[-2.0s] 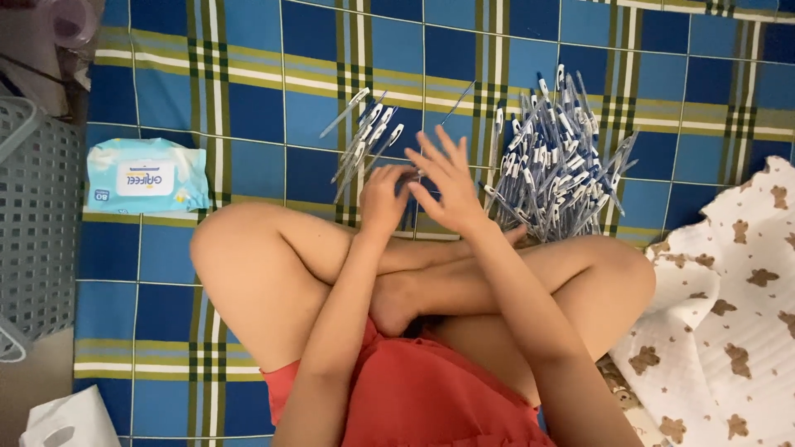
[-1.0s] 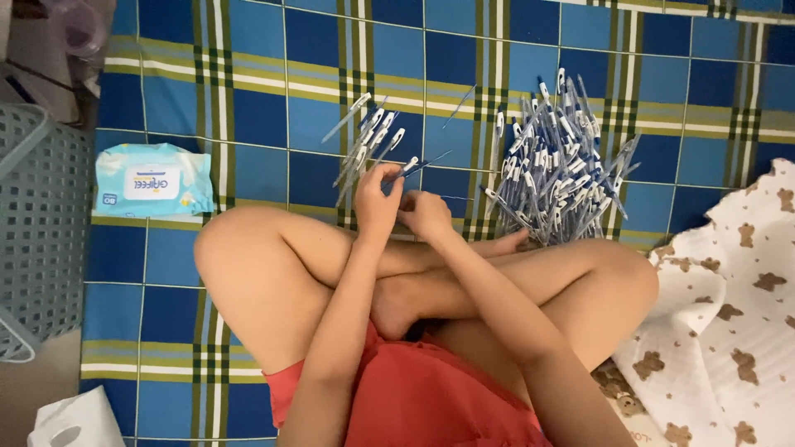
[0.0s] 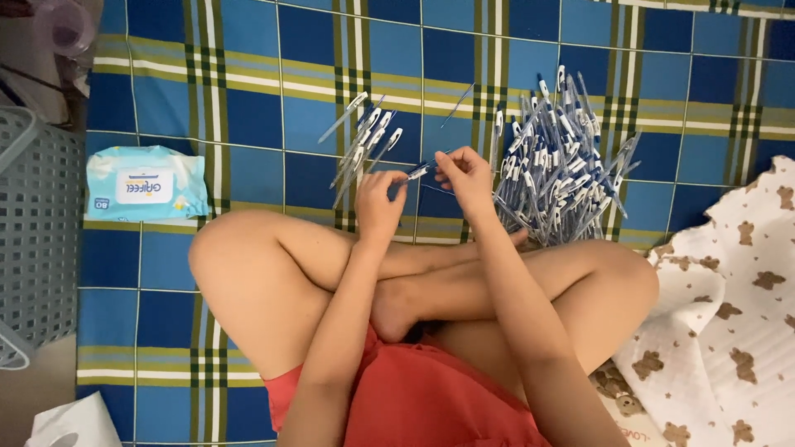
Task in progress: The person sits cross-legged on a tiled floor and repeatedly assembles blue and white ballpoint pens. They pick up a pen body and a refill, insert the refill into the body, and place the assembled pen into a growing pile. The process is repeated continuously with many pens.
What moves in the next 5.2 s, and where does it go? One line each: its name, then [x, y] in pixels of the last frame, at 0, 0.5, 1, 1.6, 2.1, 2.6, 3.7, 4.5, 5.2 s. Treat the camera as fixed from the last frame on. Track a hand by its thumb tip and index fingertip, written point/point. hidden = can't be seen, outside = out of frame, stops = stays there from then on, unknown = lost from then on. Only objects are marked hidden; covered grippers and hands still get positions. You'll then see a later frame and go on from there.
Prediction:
clear pen with white clip: [407, 179] [413, 182] [412, 180] [421, 178] [567, 159] hidden hidden hidden hidden
left hand: [404, 187]/[405, 180] [411, 189]/[410, 181] [409, 187]/[410, 180] [432, 190]/[428, 180] [364, 120]/[357, 118] [369, 131]/[362, 133] [428, 188]/[423, 190] [426, 188]/[423, 190] [371, 179]/[365, 184]
right hand: [438, 153]/[441, 164] [446, 150]/[452, 173] [446, 150]/[450, 172] [426, 166]/[434, 146] [539, 159]/[581, 142] [493, 151]/[505, 136] [477, 145]/[477, 146] [468, 146]/[468, 148] [455, 150]/[454, 150]

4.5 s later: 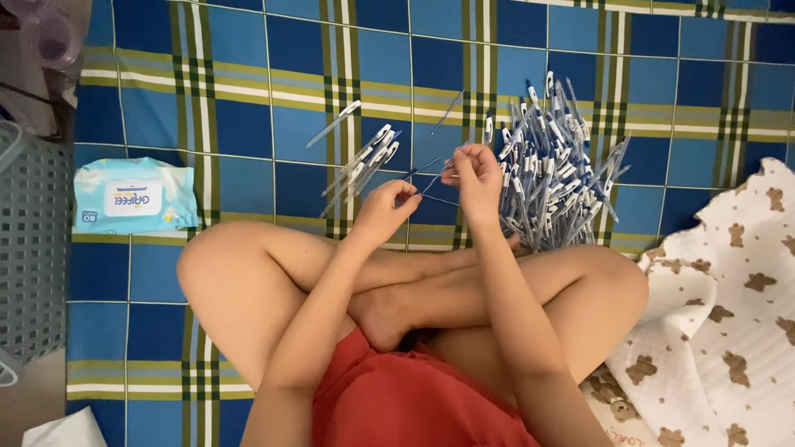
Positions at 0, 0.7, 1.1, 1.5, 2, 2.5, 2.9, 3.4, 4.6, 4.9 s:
clear pen with white clip: hidden hidden [345, 177] [372, 187] [387, 191] [393, 189] [401, 190] [405, 194] [414, 202] [413, 201]
left hand: [418, 196]/[415, 197] [364, 186]/[358, 192] [354, 182]/[350, 187] [381, 192]/[379, 192] [394, 197]/[394, 196] [402, 196]/[400, 194] [401, 200]/[409, 189] [403, 205]/[404, 179] [409, 212]/[409, 174] [407, 209]/[407, 170]
right hand: [459, 153]/[460, 154] [446, 157]/[445, 157] [449, 159]/[457, 147] [461, 153]/[469, 142] [451, 157]/[457, 145] [403, 188]/[407, 182] [431, 162]/[432, 153] [433, 160]/[437, 151] [433, 157]/[440, 174] [443, 157]/[441, 162]

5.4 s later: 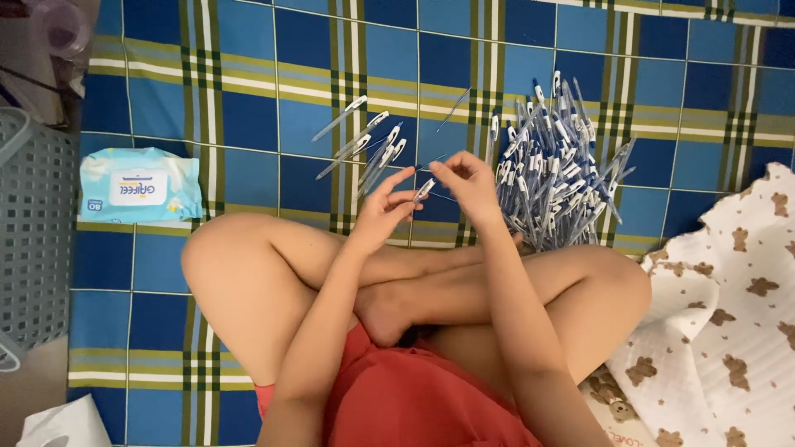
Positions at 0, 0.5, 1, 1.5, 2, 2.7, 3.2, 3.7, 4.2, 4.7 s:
clear pen with white clip: [420, 196] [466, 151] [588, 128] hidden hidden hidden hidden hidden hidden hidden
clear pen with white clip: [384, 148] [384, 148] [384, 148] [416, 162] [424, 168] [425, 175] [415, 167] [373, 172] [374, 170] [389, 183]
thin blue pen refill: hidden hidden hidden [426, 157] [433, 164] [459, 151] [435, 142] hidden hidden hidden
blue pen grip: hidden [406, 167] [406, 167] hidden hidden hidden hidden hidden [413, 157] [425, 169]
left hand: [412, 206]/[412, 167] [387, 176]/[384, 157] [379, 162]/[371, 159] [407, 181]/[405, 178] [420, 194]/[418, 189] [411, 191]/[412, 185] [408, 189]/[409, 177] [359, 188]/[362, 177] [363, 189]/[365, 178] [371, 196]/[379, 185]
right hand: [431, 162]/[441, 174] [495, 150]/[489, 143] [591, 139]/[620, 138] [438, 160]/[439, 152] [431, 166]/[433, 165] [480, 137]/[496, 127] [431, 150]/[436, 138] [408, 151]/[403, 152] [414, 157]/[414, 154] [440, 162]/[437, 159]

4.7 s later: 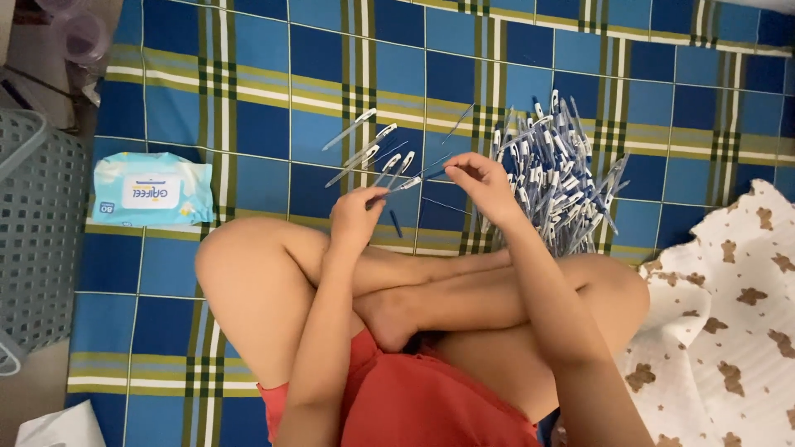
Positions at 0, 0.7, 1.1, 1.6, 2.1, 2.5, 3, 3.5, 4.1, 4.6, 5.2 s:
clear pen with white clip: [397, 187] [409, 193] [412, 193] [415, 190] [418, 189] [420, 189] [510, 133] hidden hidden hidden hidden
clear pen with white clip: [399, 171] [399, 171] [399, 171] [399, 171] [399, 171] [399, 171] [399, 171] [399, 171] [402, 171] [417, 179] [415, 179]
thin blue pen refill: hidden hidden hidden hidden hidden hidden hidden hidden [440, 178] [456, 161] [456, 156]
left hand: [379, 200]/[387, 190] [391, 205]/[398, 195] [395, 207]/[401, 198] [398, 204]/[405, 195] [401, 203]/[408, 193] [403, 201]/[408, 192] [397, 192]/[395, 179] [377, 161]/[373, 162] [404, 175]/[396, 164] [404, 185]/[408, 181] [406, 185]/[409, 180]
right hand: [448, 168]/[446, 165] [441, 171]/[442, 173] [443, 168]/[446, 176] [449, 167]/[441, 162] [456, 158]/[448, 150] [442, 167]/[441, 167] [503, 149]/[507, 126] [487, 155]/[491, 144] [459, 160]/[460, 152] [484, 145]/[491, 133] [466, 151]/[470, 138]

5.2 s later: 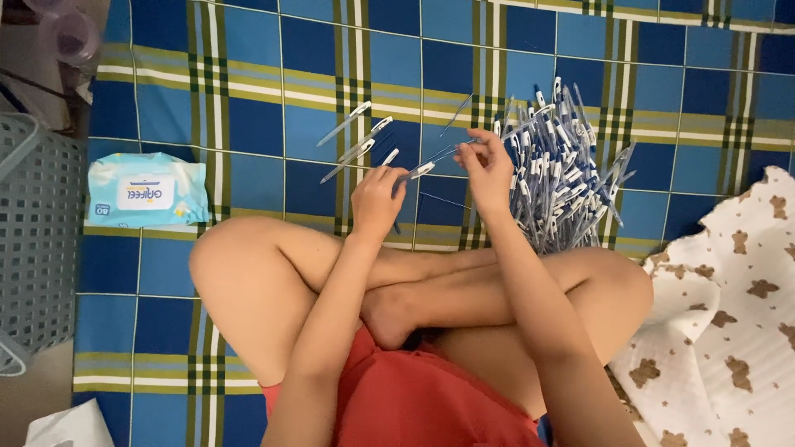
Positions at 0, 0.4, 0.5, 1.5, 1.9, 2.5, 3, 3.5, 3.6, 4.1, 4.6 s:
clear pen with white clip: [411, 175] [402, 171] [400, 173] [408, 179] [409, 181] [417, 187] [581, 131] hidden hidden hidden hidden
clear pen with white clip: [385, 164] [385, 164] [385, 164] [385, 164] [385, 164] [385, 164] [385, 164] [385, 164] [385, 165] [405, 186] [407, 183]
thin blue pen refill: [443, 200] [443, 200] [443, 200] [443, 200] [443, 200] [443, 200] [443, 200] [443, 200] [434, 196] [451, 161] [457, 150]
left hand: [403, 181]/[405, 176] [393, 179]/[396, 174] [391, 179]/[393, 174] [393, 184]/[399, 178] [397, 185]/[402, 180] [411, 193]/[414, 185] [349, 176]/[352, 167] [378, 179]/[373, 171] [383, 180]/[378, 171] [395, 195]/[395, 189] [397, 193]/[399, 187]
right hand: [464, 145]/[467, 131] [436, 161]/[447, 157] [414, 199]/[428, 204] [447, 161]/[444, 158] [444, 160]/[444, 167] [430, 171]/[425, 154] [577, 128]/[590, 118] [435, 199]/[437, 193] [431, 199]/[433, 196] [465, 144]/[471, 128] [469, 139]/[477, 125]

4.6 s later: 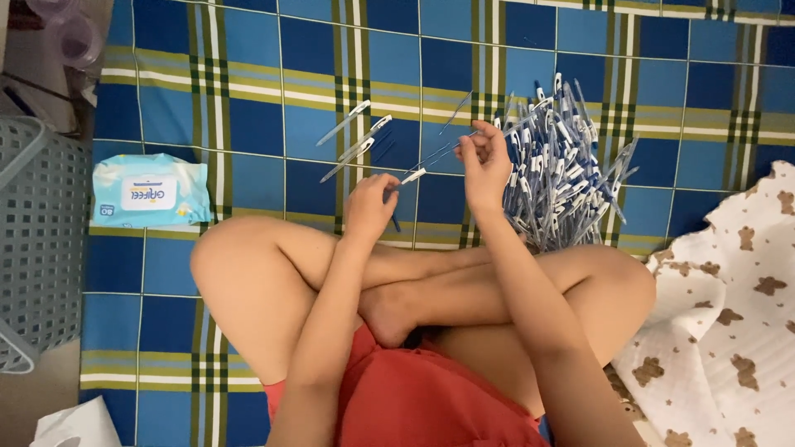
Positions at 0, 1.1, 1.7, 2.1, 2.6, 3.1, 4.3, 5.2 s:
clear pen with white clip: [402, 183] [382, 165] [402, 177] [402, 177] [473, 174] [540, 111] hidden hidden
clear pen with white clip: [348, 160] [348, 160] [348, 160] [348, 160] [348, 160] [348, 160] [395, 175] [376, 168]
blue pen grip: [395, 222] [395, 210] [431, 155] [427, 161] hidden hidden hidden hidden
left hand: [396, 193]/[398, 186] [383, 176]/[383, 167] [394, 188]/[397, 181] [396, 191]/[398, 182] [404, 186]/[402, 174] [384, 174]/[383, 164] [389, 179]/[396, 171] [372, 173]/[376, 166]
right hand: [466, 138]/[474, 123] [392, 215]/[399, 213] [442, 145]/[447, 142] [426, 156]/[432, 158] [489, 141]/[497, 125] [535, 129]/[548, 113] [473, 124]/[457, 137] [402, 169]/[406, 169]

